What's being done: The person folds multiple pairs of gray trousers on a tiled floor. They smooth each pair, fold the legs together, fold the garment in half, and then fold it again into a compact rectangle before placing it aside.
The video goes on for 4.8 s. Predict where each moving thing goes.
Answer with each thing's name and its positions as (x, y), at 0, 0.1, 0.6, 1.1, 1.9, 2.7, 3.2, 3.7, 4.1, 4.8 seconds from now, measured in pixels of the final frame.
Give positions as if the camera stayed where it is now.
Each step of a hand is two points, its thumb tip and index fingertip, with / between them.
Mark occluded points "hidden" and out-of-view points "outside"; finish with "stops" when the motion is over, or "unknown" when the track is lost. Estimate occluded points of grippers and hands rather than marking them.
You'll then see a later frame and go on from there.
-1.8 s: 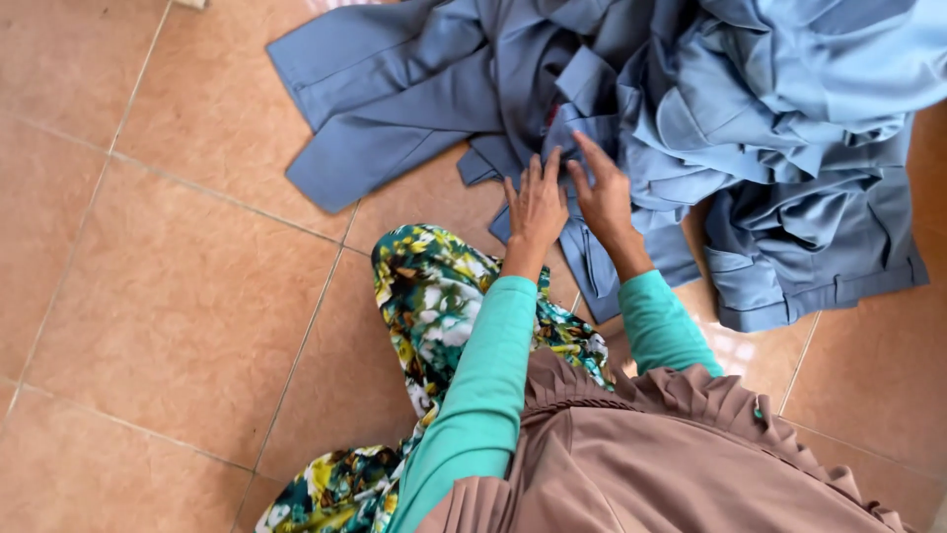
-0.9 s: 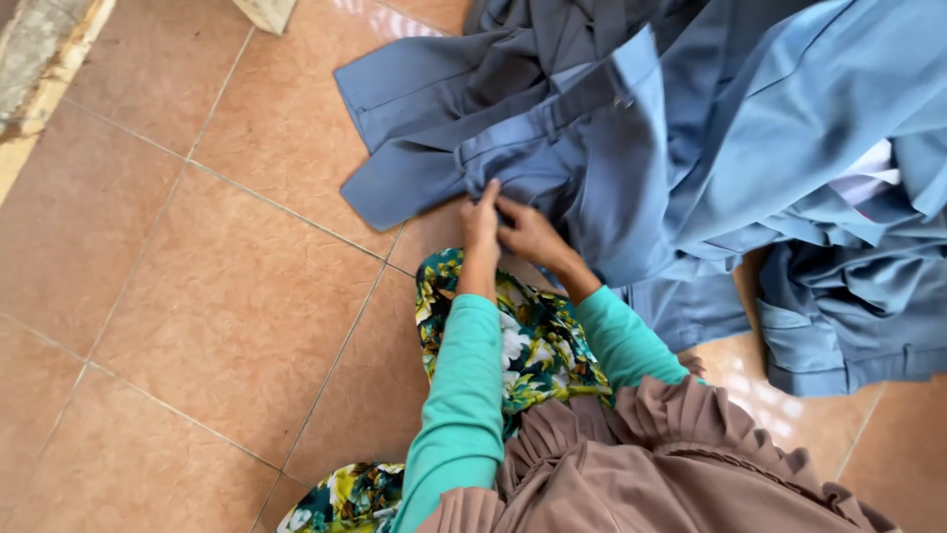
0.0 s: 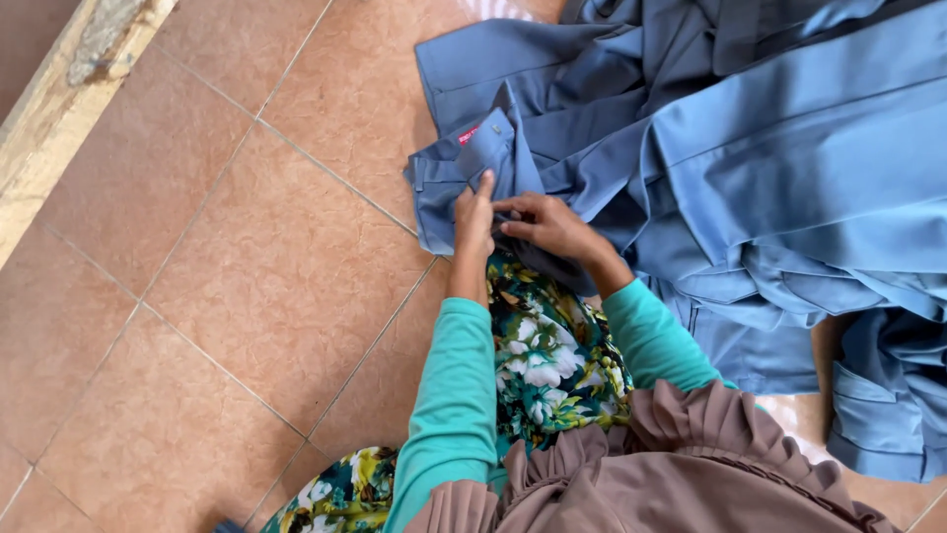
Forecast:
gray-blue trousers: (710, 178) (704, 175) (647, 176) (618, 190) (641, 174) (449, 205) (314, 342) (300, 363) (303, 375) (327, 368)
left hand: (492, 168)/(477, 177) (473, 187)/(466, 192) (438, 219)/(438, 221) (399, 198)/(427, 207) (404, 157)/(402, 168) (295, 338)/(292, 345) (200, 518)/(229, 518) (299, 392)/(328, 381) (249, 430)/(273, 412) (230, 450)/(262, 433)
right hand: (505, 219)/(497, 198) (509, 192)/(502, 182) (528, 141)/(540, 126) (433, 227)/(424, 222) (576, 195)/(596, 188) (438, 251)/(442, 253) (317, 395)/(320, 395) (310, 416)/(313, 411) (359, 341)/(352, 338) (385, 313)/(385, 307)

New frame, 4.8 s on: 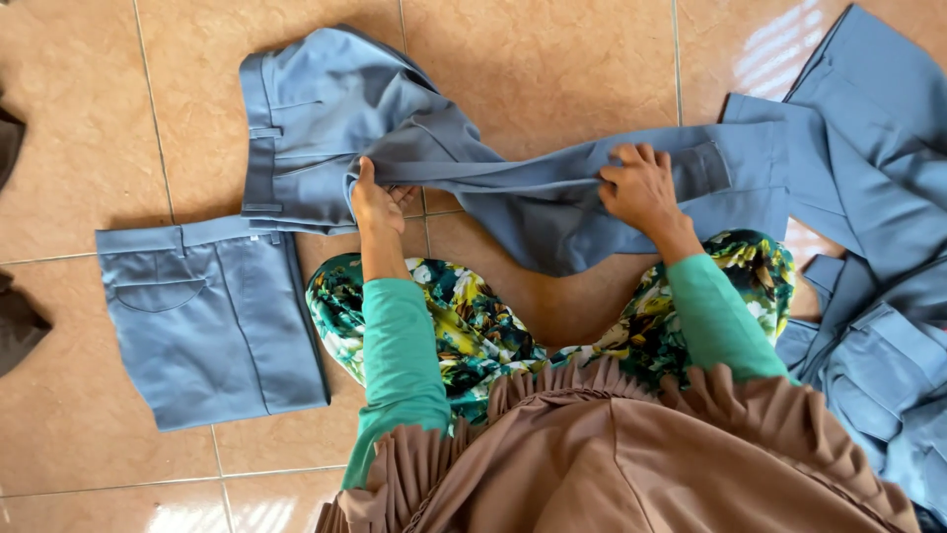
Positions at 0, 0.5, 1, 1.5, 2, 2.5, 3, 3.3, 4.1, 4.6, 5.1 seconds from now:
gray-blue trousers: (488, 178) (479, 169) (449, 125) (449, 139) (423, 150) (411, 154) (429, 145) (433, 148) (429, 151) stops
left hand: (362, 159)/(378, 173) (348, 150)/(368, 165) (278, 162)/(304, 137) (416, 179)/(421, 203) (312, 171)/(340, 167) (378, 182)/(357, 207) (477, 222)/(458, 242) (427, 225)/(437, 209) (410, 219)/(409, 217) (419, 228)/(413, 226) (554, 194)/(559, 163)
right hand: (603, 186)/(607, 181) (598, 138)/(599, 137) (562, 199)/(568, 207) (537, 197)/(530, 202) (501, 228)/(492, 210) (584, 210)/(609, 204) (636, 151)/(657, 142) (642, 177)/(655, 171) (638, 187)/(653, 181) (639, 197)/(659, 181) (562, 182)/(566, 152)

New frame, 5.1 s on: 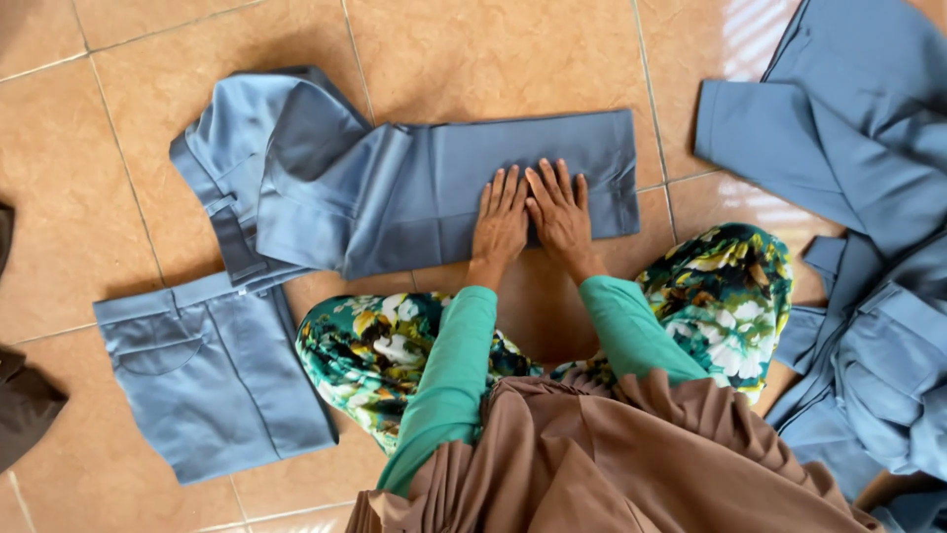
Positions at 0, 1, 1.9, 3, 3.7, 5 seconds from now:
gray-blue trousers: (400, 185) (400, 185) (506, 158) (458, 168) (458, 168) (565, 195)
left hand: (527, 207)/(528, 175) (463, 164)/(444, 133) (630, 172)/(614, 145) (532, 173)/(529, 144) (514, 169)/(504, 137) (619, 276)/(604, 231)
right hand: (532, 196)/(531, 166) (602, 151)/(627, 115) (784, 110)/(782, 66) (546, 159)/(552, 129) (569, 150)/(584, 114) (703, 192)/(717, 139)

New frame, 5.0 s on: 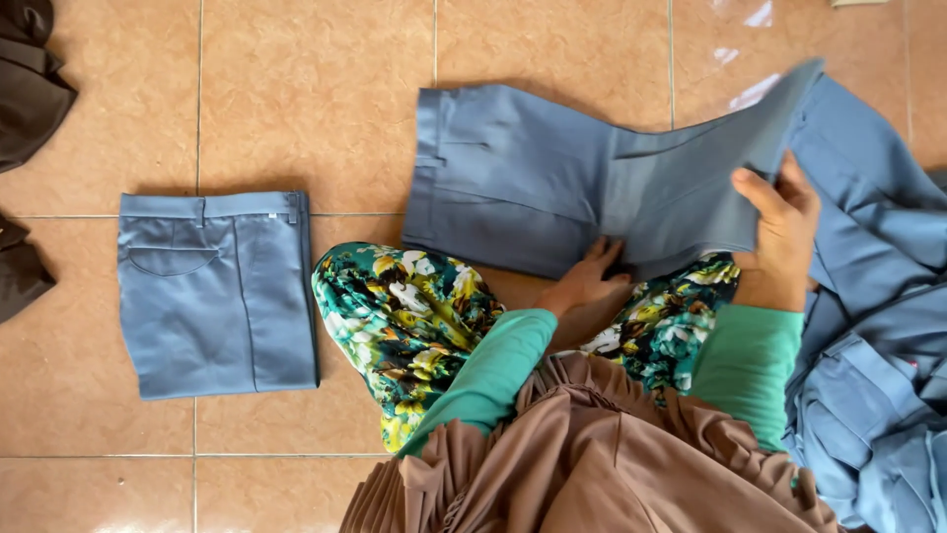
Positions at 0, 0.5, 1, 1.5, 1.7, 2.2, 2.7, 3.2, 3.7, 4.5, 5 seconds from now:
gray-blue trousers: (599, 185) (543, 193) (539, 192) (541, 179) (541, 179) (541, 179) (541, 179) (541, 179) (538, 176) (527, 196) (521, 175)
left hand: (626, 277)/(618, 240) (446, 188)/(445, 206) (451, 221)/(434, 210) (516, 213)/(509, 182) (493, 210)/(483, 182) (488, 209)/(474, 180) (487, 205)/(475, 176) (489, 205)/(477, 179) (471, 210)/(434, 190) (477, 206)/(466, 210) (536, 170)/(519, 151)
right hand: (729, 174)/(745, 138) (521, 206)/(530, 170) (567, 244)/(586, 211) (527, 223)/(528, 190) (561, 220)/(573, 193) (496, 190)/(498, 158) (523, 155)/(532, 123) (574, 213)/(598, 186) (592, 225)/(612, 196) (581, 261)/(564, 221) (562, 237)/(573, 225)

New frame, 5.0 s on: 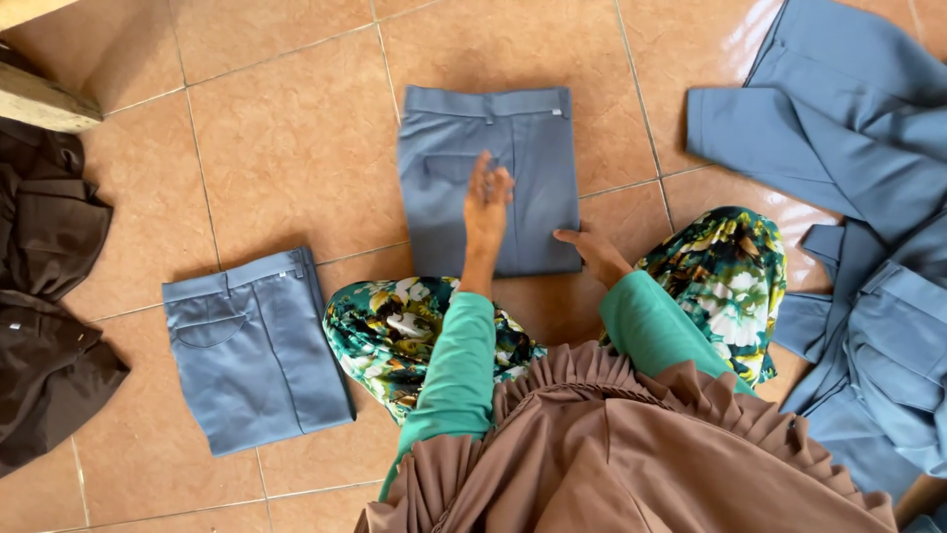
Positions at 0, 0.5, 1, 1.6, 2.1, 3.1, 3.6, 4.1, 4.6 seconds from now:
gray-blue trousers: (491, 181) (498, 179) (498, 179) (498, 179) (505, 182) (410, 166) (218, 341) (268, 343) (256, 354)
left hand: (499, 174)/(482, 159) (546, 235)/(543, 210) (437, 188)/(416, 169) (503, 173)/(488, 143) (454, 217)/(416, 213) (361, 179)/(345, 182) (171, 357)/(149, 367) (235, 374)/(210, 390) (278, 322)/(245, 329)
right hand: (544, 231)/(559, 215) (569, 204)/(582, 169) (543, 201)/(552, 171) (521, 164)/(529, 131) (563, 151)/(560, 128) (472, 144)/(485, 131) (271, 315)/(286, 282) (324, 335)/(342, 305) (294, 297)/(276, 264)

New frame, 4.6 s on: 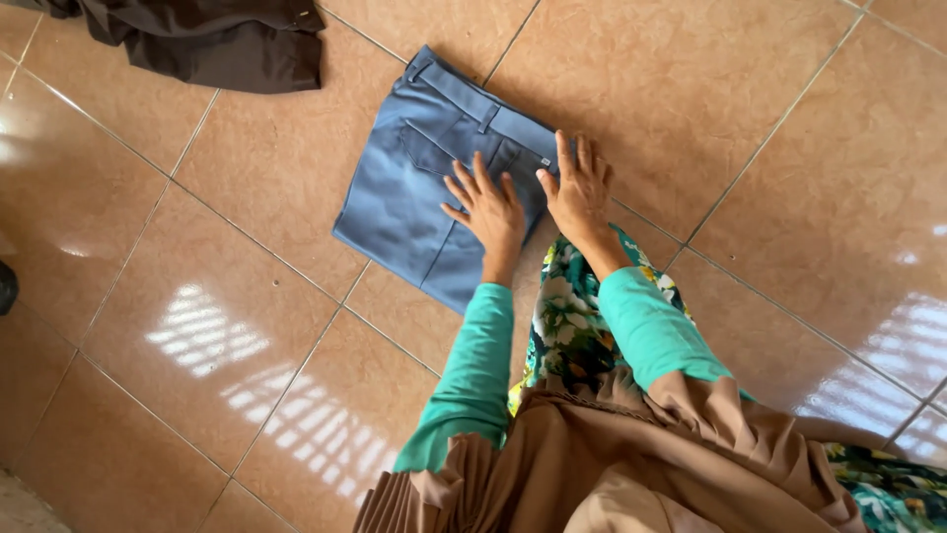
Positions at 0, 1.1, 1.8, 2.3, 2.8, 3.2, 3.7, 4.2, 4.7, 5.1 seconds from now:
left hand: (503, 178)/(473, 156) (706, 195)/(690, 159) (857, 300)/(864, 263) outside outside outside outside outside outside outside
right hand: (541, 173)/(561, 133) (727, 210)/(772, 191) (917, 333)/outside outside outside outside outside outside outside outside

